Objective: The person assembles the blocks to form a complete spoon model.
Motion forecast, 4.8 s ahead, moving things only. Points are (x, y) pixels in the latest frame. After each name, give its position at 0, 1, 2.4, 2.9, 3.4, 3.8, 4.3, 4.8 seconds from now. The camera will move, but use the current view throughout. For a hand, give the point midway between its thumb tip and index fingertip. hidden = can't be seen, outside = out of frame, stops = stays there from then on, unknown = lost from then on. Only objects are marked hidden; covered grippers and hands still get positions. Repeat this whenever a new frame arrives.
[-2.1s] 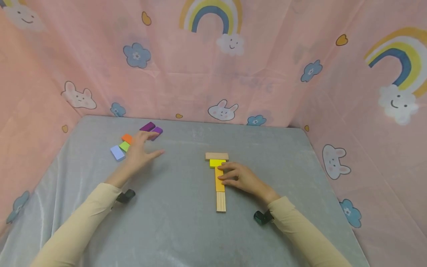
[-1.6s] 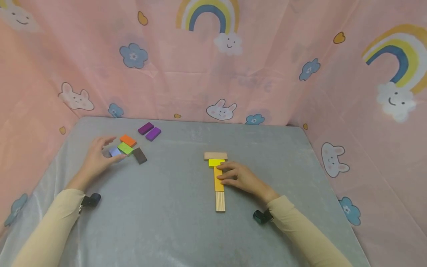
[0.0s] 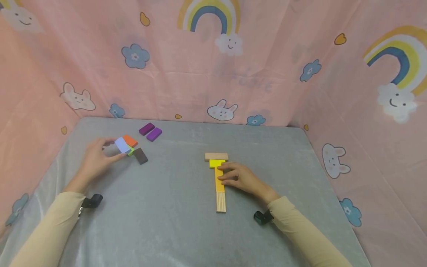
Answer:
light blue block: (122, 145) (191, 167) (222, 225) stops
left hand: (128, 147) (195, 167) (226, 225) stops

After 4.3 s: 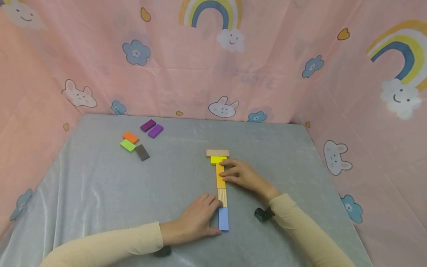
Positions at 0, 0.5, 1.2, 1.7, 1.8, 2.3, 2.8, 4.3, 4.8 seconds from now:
red-orange block: (131, 137) (131, 137) (131, 137) (131, 137) (131, 137) (131, 137) (131, 137) (130, 136) (137, 130)
left hand: (228, 219) (228, 220) (212, 190) (193, 172) (190, 168) (162, 146) (143, 137) (138, 137) (144, 131)

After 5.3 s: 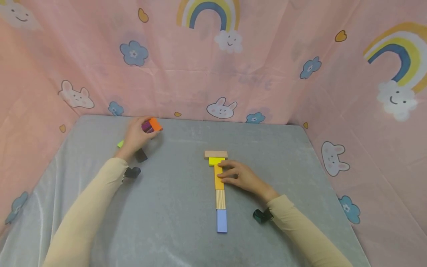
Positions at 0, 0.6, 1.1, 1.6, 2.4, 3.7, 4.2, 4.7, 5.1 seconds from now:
red-orange block: (155, 125) (185, 131) (199, 139) (202, 142) stops
left hand: (162, 125) (192, 132) (206, 140) (209, 142) (210, 144) (192, 136) (163, 130) (157, 134) (157, 135)

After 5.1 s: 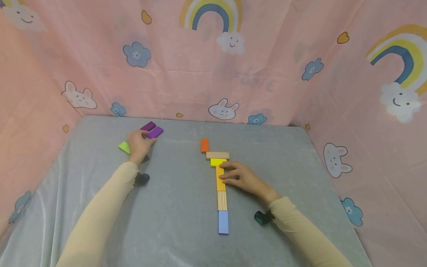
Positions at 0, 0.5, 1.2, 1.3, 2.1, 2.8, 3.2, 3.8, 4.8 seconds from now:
bright purple block: (155, 133) (157, 133) (171, 130) (172, 130) (205, 138) (216, 146) stops
left hand: (159, 136) (161, 135) (174, 132) (175, 132) (206, 139) (217, 146) stops

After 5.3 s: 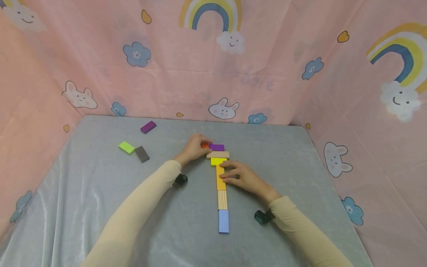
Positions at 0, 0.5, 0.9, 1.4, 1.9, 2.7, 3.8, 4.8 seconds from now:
dark purple block: (148, 127) (148, 127) (148, 127) (148, 127) (148, 127) (148, 126) (149, 127) (170, 124)
left hand: (218, 146) (217, 145) (209, 136) (178, 126) (158, 124) (152, 129) (151, 129) (173, 127)

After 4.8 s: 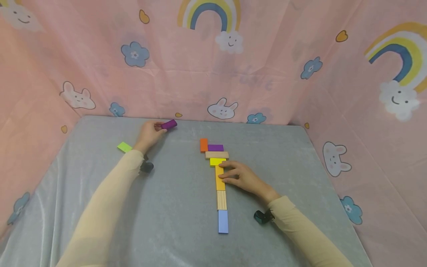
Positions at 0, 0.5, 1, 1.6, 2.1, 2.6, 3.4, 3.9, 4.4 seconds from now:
dark purple block: (169, 125) (195, 128) (210, 134) (215, 139) stops
left hand: (172, 127) (197, 129) (212, 135) (217, 138) (218, 140) (217, 140) (218, 141) (214, 137) (185, 136)

